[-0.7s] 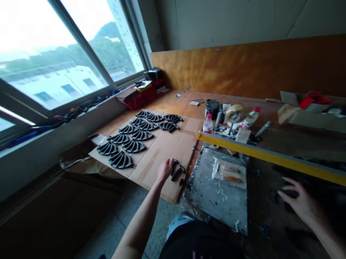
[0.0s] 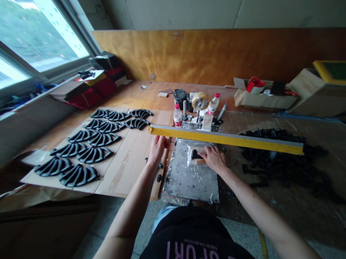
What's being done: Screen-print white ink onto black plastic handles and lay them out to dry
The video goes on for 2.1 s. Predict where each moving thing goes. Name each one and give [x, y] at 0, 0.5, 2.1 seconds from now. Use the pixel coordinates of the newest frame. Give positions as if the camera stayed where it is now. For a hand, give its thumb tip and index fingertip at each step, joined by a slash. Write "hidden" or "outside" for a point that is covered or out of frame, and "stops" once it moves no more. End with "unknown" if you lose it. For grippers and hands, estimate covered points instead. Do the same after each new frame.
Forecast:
yellow-edged screen printing frame: [224, 139] [203, 170] [227, 143]
left hand: [165, 132]/[169, 137] [169, 149]/[175, 150] [170, 130]/[173, 129]
right hand: [198, 154]/[202, 148] [225, 144]/[225, 138] [221, 143]/[220, 144]

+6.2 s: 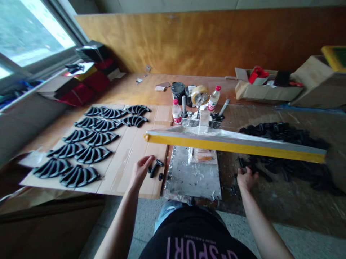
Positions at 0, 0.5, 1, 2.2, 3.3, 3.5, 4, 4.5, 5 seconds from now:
yellow-edged screen printing frame: [232, 144] [232, 144] [232, 144] [208, 178] [200, 174] [206, 170] [226, 140] stops
black plastic handle: hidden hidden [243, 160] hidden hidden hidden [189, 155] [177, 161] [164, 167]
black plastic handle: hidden hidden hidden hidden hidden hidden [247, 164] [243, 163] [236, 163]
wooden squeegee: [204, 119] [204, 119] [204, 119] [204, 119] [200, 141] [206, 120] stops
left hand: [152, 157]/[154, 157] [155, 158]/[154, 157] [155, 165]/[153, 166] [169, 150]/[175, 150] [175, 161]/[173, 153] [167, 149]/[174, 148] [187, 159]/[191, 161] unknown
right hand: [240, 169]/[248, 168] [249, 170]/[257, 169] [247, 157]/[243, 155] unknown

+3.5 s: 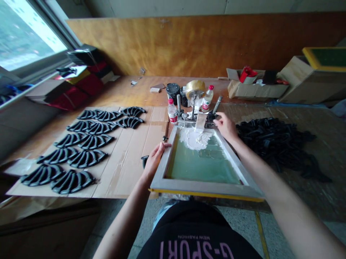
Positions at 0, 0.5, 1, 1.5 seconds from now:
yellow-edged screen printing frame: [202, 161] [219, 131] stops
black plastic handle: hidden [186, 152] [175, 158] [162, 165]
black plastic handle: hidden [241, 157] [239, 158] [232, 159]
left hand: [164, 144]/[171, 145] [184, 154]/[188, 157] unknown
right hand: [213, 123]/[214, 117] [194, 159]/[193, 157] [243, 160]/[241, 158] [235, 162]/[234, 160]

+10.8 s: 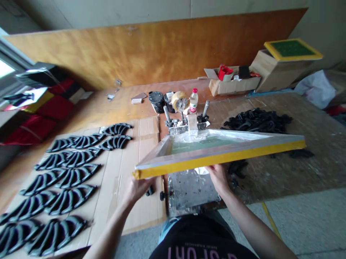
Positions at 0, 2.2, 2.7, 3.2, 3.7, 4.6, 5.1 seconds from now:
yellow-edged screen printing frame: [216, 150] [216, 150] [216, 150] [216, 148] [207, 175] [208, 175] [219, 151]
wooden squeegee: [192, 123] [192, 123] [192, 123] [192, 123] [194, 132] [199, 138] [207, 147]
clear bottle with red cap: hidden [144, 144] [154, 133] [163, 123] stops
white rag: [202, 170] [198, 187] [198, 183] [197, 179] stops
right hand: [203, 163]/[202, 162] [198, 179]/[197, 177] unknown

